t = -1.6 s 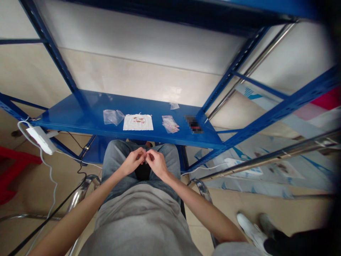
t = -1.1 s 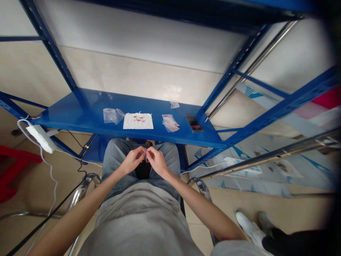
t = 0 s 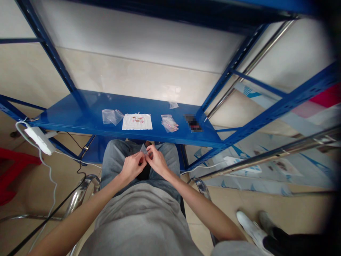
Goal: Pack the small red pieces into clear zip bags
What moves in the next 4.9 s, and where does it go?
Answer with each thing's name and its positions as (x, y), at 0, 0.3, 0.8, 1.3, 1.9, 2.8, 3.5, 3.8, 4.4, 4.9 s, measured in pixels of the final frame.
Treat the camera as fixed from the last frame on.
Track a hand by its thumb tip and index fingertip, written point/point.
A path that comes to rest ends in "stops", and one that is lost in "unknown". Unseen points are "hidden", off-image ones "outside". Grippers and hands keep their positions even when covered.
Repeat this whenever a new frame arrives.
small clear zip bag: (144, 150) (146, 151) (146, 150) (140, 135) (131, 111) (136, 113) (109, 108) (110, 112) (108, 113) hidden
small clear zip bag: hidden hidden hidden hidden hidden hidden hidden hidden (178, 113) (146, 154)
left hand: (143, 159)/(142, 163) (142, 153)/(143, 153) (142, 150)/(142, 149) (135, 138)/(134, 137) (126, 110)/(129, 111) (132, 112)/(134, 112) (110, 112)/(106, 111) (108, 118)/(108, 115) (105, 123)/(96, 116) (143, 151)/(145, 153)
right hand: (148, 155)/(147, 150) (151, 151)/(148, 149) (151, 148)/(152, 141) (156, 134)/(155, 131) (147, 119)/(147, 111) (147, 119)/(147, 112) (150, 120)/(146, 111) (165, 119)/(166, 111) (179, 112)/(178, 113) (148, 153)/(147, 155)

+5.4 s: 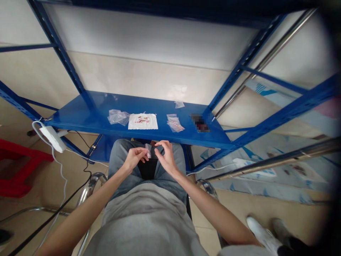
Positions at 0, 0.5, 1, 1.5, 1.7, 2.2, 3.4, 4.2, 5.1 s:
small clear zip bag: (148, 151) (151, 156) (150, 156) (150, 156) (150, 157) (149, 154) (151, 148) (145, 107) (147, 110)
left hand: (149, 151)/(150, 153) (150, 153)/(151, 155) (151, 156)/(150, 159) (150, 158)/(151, 161) (149, 159)/(149, 162) (148, 159)/(148, 161) (147, 152)/(147, 153) (141, 107)/(140, 109) (144, 108)/(144, 110)
right hand: (156, 150)/(155, 147) (153, 153)/(151, 154) (151, 154)/(151, 159) (151, 158)/(152, 161) (152, 159)/(153, 161) (153, 156)/(152, 157) (158, 150)/(161, 140) (157, 118)/(161, 110) (155, 119)/(157, 112)

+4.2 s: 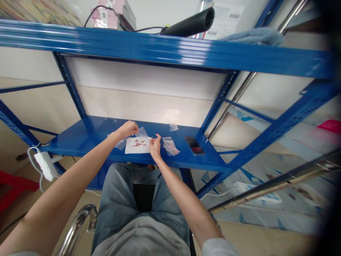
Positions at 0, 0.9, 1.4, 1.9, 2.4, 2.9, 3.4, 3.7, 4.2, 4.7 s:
small clear zip bag: (141, 132) (143, 135) (142, 135) (125, 124) (116, 137) (115, 139) hidden hidden hidden hidden
small clear zip bag: hidden hidden hidden hidden hidden (171, 149) (149, 169) (146, 175) (144, 177) (145, 179)
left hand: (137, 132)/(137, 134) (140, 133)/(141, 134) (140, 132)/(141, 133) (122, 125)/(122, 127) (112, 142)/(113, 140) (113, 168)/(114, 168) (139, 173)/(136, 177) (138, 175)/(137, 176) (139, 173)/(142, 180) (143, 177)/(143, 183)
right hand: (152, 142)/(156, 134) (151, 143)/(153, 136) (151, 143)/(152, 136) (150, 145)/(150, 135) (170, 147)/(170, 143) (172, 144)/(172, 145) (156, 171)/(154, 171) (153, 175)/(152, 175) (151, 176)/(149, 177) (151, 176)/(150, 178)

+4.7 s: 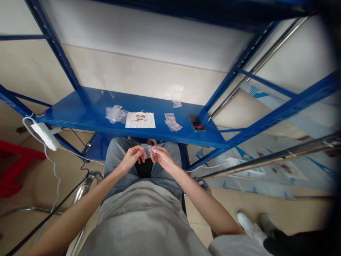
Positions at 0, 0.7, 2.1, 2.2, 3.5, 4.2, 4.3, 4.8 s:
small clear zip bag: (148, 151) (147, 152) (148, 154) (147, 155) (141, 148) (154, 116) (153, 110) (148, 108)
left hand: (145, 149)/(145, 154) (148, 151)/(147, 156) (149, 156)/(149, 160) (147, 157)/(145, 161) (136, 142)/(135, 148) (135, 128)/(139, 130) (137, 133)/(142, 131) (137, 139)/(145, 128)
right hand: (153, 149)/(152, 150) (151, 151)/(150, 150) (149, 152)/(148, 157) (148, 154)/(150, 158) (149, 154)/(147, 152) (159, 119)/(159, 119) (157, 112)/(158, 113) (153, 108)/(151, 109)

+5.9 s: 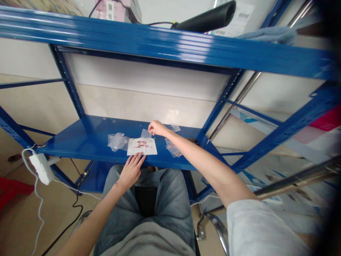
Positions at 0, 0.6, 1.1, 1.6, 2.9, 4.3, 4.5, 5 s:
small clear zip bag: (146, 134) (146, 133) (148, 130) (155, 133) (127, 136) (123, 134) hidden hidden
left hand: (138, 168)/(147, 156) (146, 167)/(154, 154) (145, 161)/(144, 148) (139, 161)/(140, 151) (130, 152)/(134, 141) (138, 151)/(138, 152) stops
right hand: (151, 133)/(150, 134) (152, 131)/(149, 132) (152, 129)/(153, 130) (160, 135)/(161, 136) (136, 134)/(135, 132) (144, 147)/(143, 148) (144, 147)/(143, 147) (154, 149)/(150, 144)

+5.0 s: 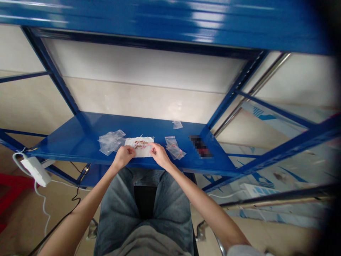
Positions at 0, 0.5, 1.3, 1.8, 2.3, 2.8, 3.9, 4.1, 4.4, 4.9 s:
small clear zip bag: hidden hidden (177, 160) (149, 192) (141, 189) (143, 194) (149, 195) (148, 198) stops
left hand: (134, 153)/(134, 153) (139, 143)/(139, 144) (141, 200)/(144, 199) (144, 191)/(144, 194) (142, 186)/(142, 187) (147, 189)/(146, 190) (151, 200)/(149, 199) (151, 198)/(149, 198) (150, 198)/(151, 199) (147, 198)/(147, 205)
right hand: (153, 151)/(148, 145) (156, 152)/(152, 142) (185, 162)/(180, 160) (157, 184)/(154, 186) (149, 193)/(146, 191) (148, 194)/(145, 190) (149, 191)/(148, 193) (149, 193)/(148, 192) (149, 194)/(148, 192) (148, 194)/(148, 195)

